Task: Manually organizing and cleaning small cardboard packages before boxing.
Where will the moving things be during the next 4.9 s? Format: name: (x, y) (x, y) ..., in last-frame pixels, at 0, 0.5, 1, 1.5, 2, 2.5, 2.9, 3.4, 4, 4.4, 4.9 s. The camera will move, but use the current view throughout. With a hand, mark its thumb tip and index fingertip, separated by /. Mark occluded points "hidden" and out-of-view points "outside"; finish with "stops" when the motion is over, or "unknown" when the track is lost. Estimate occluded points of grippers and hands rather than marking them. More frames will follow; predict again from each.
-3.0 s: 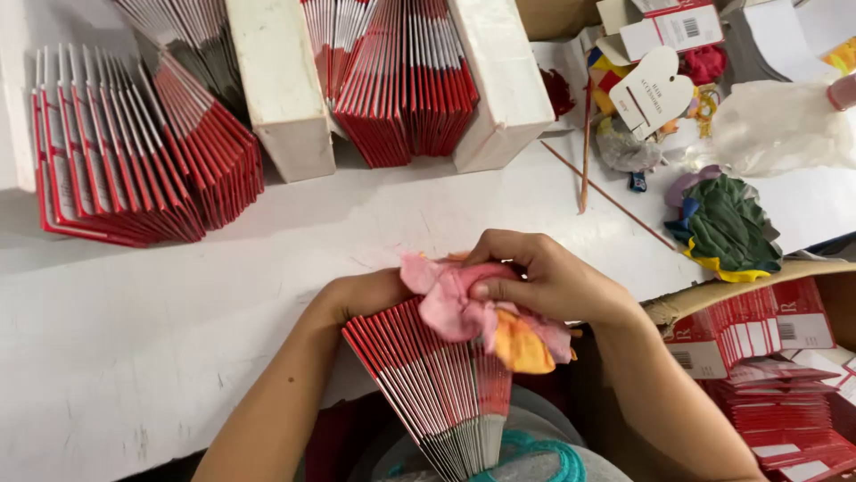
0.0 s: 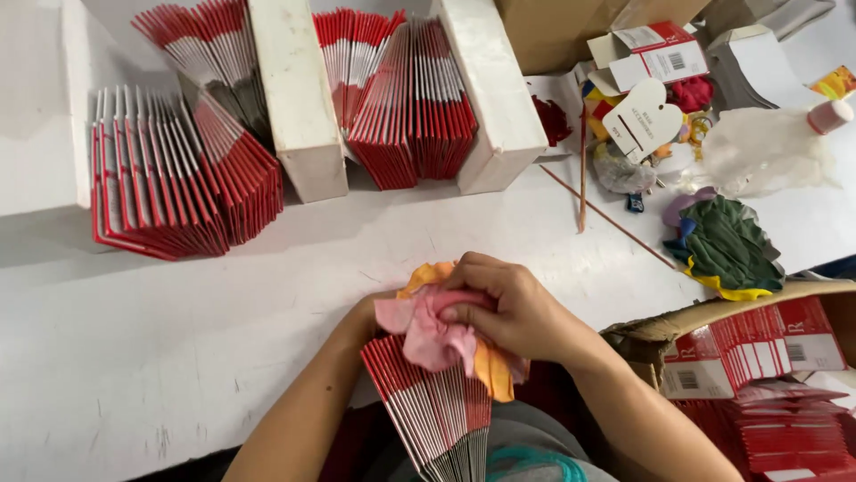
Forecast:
stack of red and white flattened cartons: (431, 395) (432, 425) (447, 387) (429, 367) (410, 325) (388, 365) (407, 354) (364, 370) (384, 325) (331, 333) (358, 356)
pink and orange stained cloth: (448, 328) (411, 370) (464, 289) (511, 257) (511, 257) (511, 257) (511, 257) (503, 273) (482, 297) (421, 324) (513, 307)
left hand: (346, 477)/(354, 452) (397, 342)/(409, 332) (440, 295)/(459, 293) (447, 285)/(464, 285) (390, 257)/(415, 261) (391, 479)/(292, 287) (428, 427)/(285, 321) (362, 393)/(318, 291) (412, 366)/(361, 246) (381, 359)/(314, 286) (379, 387)/(277, 327)
right hand: (451, 313)/(441, 292) (364, 348)/(378, 327) (452, 270)/(439, 273) (472, 344)/(490, 255) (408, 389)/(399, 257) (444, 447)/(509, 241) (436, 408)/(413, 319) (522, 276)/(533, 224) (499, 288)/(499, 237) (434, 358)/(430, 328) (468, 358)/(474, 305)

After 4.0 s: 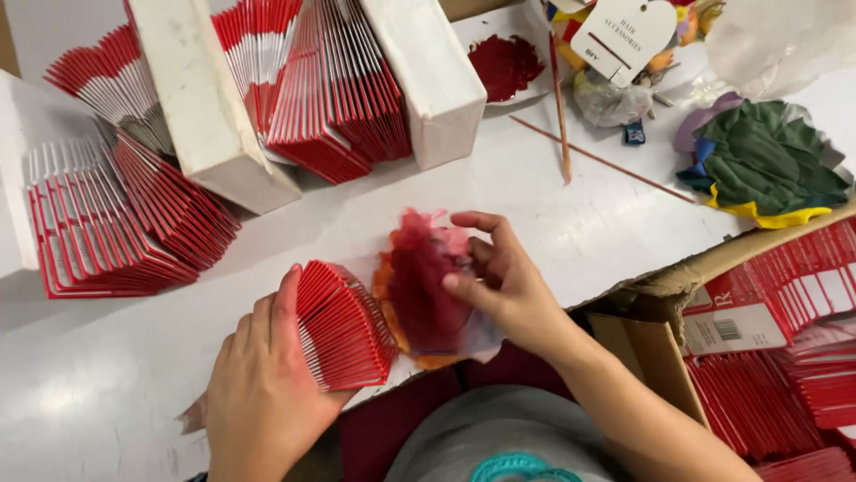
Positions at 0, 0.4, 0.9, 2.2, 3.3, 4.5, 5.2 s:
stack of red and white flattened cartons: (332, 332) (258, 355) (289, 374) (299, 405) (313, 372) (357, 340) (331, 354)
pink and orange stained cloth: (431, 291) (330, 342) (441, 308) (344, 333) (414, 254) (409, 304) (366, 373)
left hand: (374, 367)/(292, 257) (325, 369)/(224, 315) (323, 399)/(190, 361) (320, 407)/(248, 381) (318, 405)/(242, 357) (393, 389)/(322, 269) (355, 362)/(320, 273)
right hand: (450, 278)/(452, 219) (366, 368)/(351, 341) (411, 361)/(402, 308) (360, 342)/(351, 336) (403, 249)/(394, 231) (420, 310)/(423, 299) (418, 395)/(413, 386)

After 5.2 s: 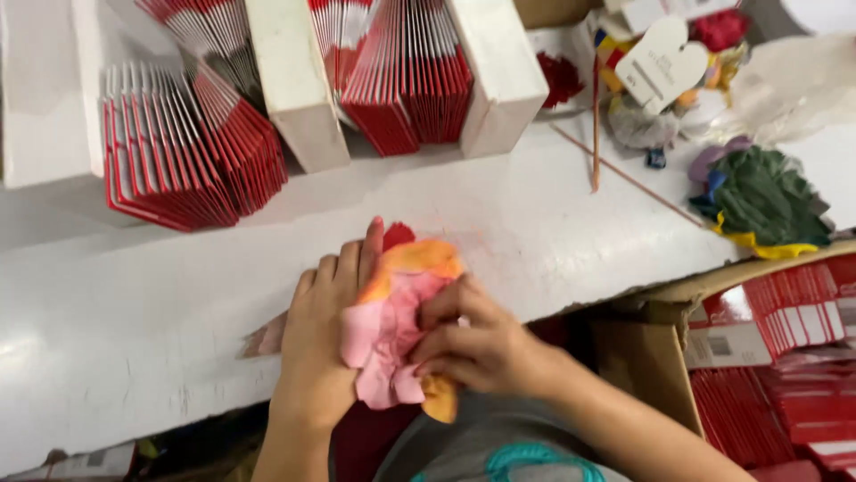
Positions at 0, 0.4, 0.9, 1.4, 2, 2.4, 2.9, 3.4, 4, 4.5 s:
stack of red and white flattened cartons: (368, 301) (392, 275) (392, 284) (395, 319) (388, 291) (397, 297) (395, 291) (401, 295) (401, 299) (403, 286)
pink and orange stained cloth: (401, 321) (496, 250) (454, 257) (388, 260) (463, 222) (435, 257) (457, 244) (431, 221) (432, 259) (448, 252)
left hand: (384, 315)/(373, 219) (420, 335)/(365, 218) (388, 328)/(361, 231) (407, 326)/(379, 264) (410, 328)/(361, 231) (394, 321)/(364, 240) (403, 330)/(369, 243) (403, 336)/(372, 236) (407, 323)/(372, 228) (405, 320)/(377, 231)
right hand: (444, 352)/(443, 340) (509, 279)/(505, 271) (466, 282)/(459, 275) (432, 272)/(433, 264) (448, 227)/(438, 205) (433, 259)/(433, 229) (429, 211)/(430, 209) (414, 195)/(406, 193) (422, 239)/(404, 220) (433, 219)/(409, 197)

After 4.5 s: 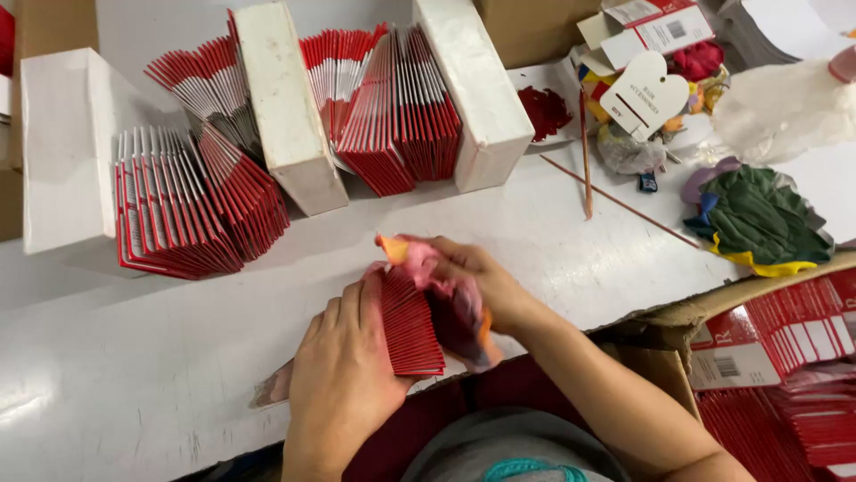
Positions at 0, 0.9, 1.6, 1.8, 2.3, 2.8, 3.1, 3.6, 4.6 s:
stack of red and white flattened cartons: (401, 328) (399, 330) (396, 323) (396, 314) (379, 304) (390, 311) (384, 320) (376, 435) (383, 342)
pink and orange stained cloth: (444, 292) (441, 304) (439, 336) (453, 316) (431, 349) (452, 285) (412, 282) (408, 288) (422, 266)
left hand: (405, 361)/(375, 278) (414, 358)/(373, 280) (414, 346)/(373, 262) (417, 351)/(372, 263) (410, 349)/(369, 261) (404, 353)/(363, 263) (402, 358)/(361, 267) outside/(332, 346) (416, 388)/(368, 291)
right hand: (428, 261)/(405, 241) (426, 279)/(400, 246) (431, 299)/(435, 294) (437, 294)/(445, 283) (450, 358)/(447, 337) (472, 299)/(459, 288) (423, 284)/(418, 270) (430, 280)/(413, 265) (413, 234)/(394, 220)

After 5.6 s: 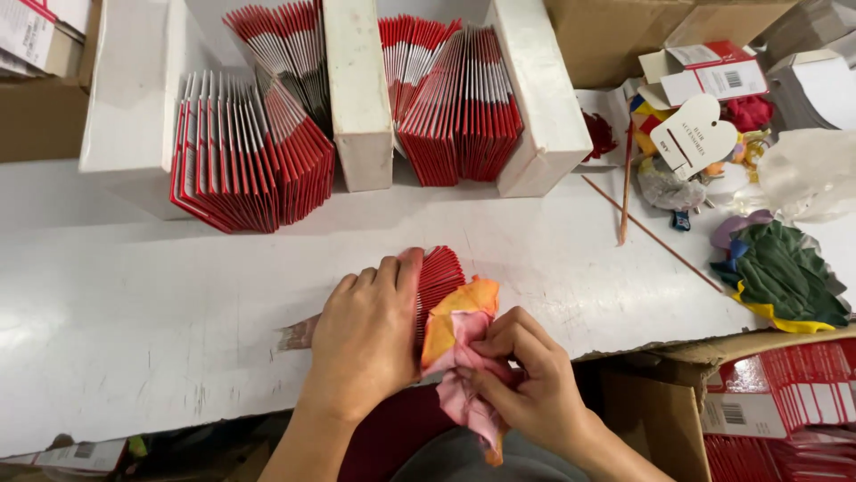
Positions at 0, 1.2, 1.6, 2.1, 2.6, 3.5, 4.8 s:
stack of red and white flattened cartons: (425, 295) (407, 298) (397, 309) (396, 362) (376, 378) (379, 354) (411, 367)
pink and orange stained cloth: (465, 359) (520, 270) (520, 270) (520, 270) (520, 270) (525, 261) (439, 247)
left hand: (414, 335)/(411, 255) (409, 383)/(320, 251) (396, 377)/(291, 262) (407, 417)/(262, 326) (392, 417)/(281, 365) (383, 407)/(299, 334) (418, 396)/(368, 359)
right hand: (468, 363)/(486, 351) (434, 360)/(468, 235) (416, 359)/(439, 256) (412, 353)/(395, 307) (391, 389)/(388, 277) (558, 230)/(559, 234) (464, 275)/(453, 262)

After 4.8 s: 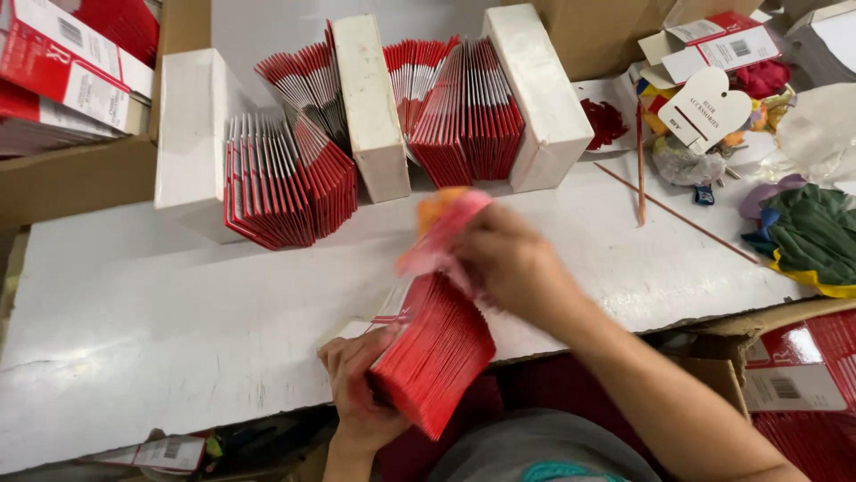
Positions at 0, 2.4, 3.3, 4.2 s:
stack of red and white flattened cartons: (425, 351) outside outside outside
left hand: (435, 379)/(382, 343) (791, 345)/(790, 248) outside outside
right hand: (468, 261)/(456, 250) outside outside outside

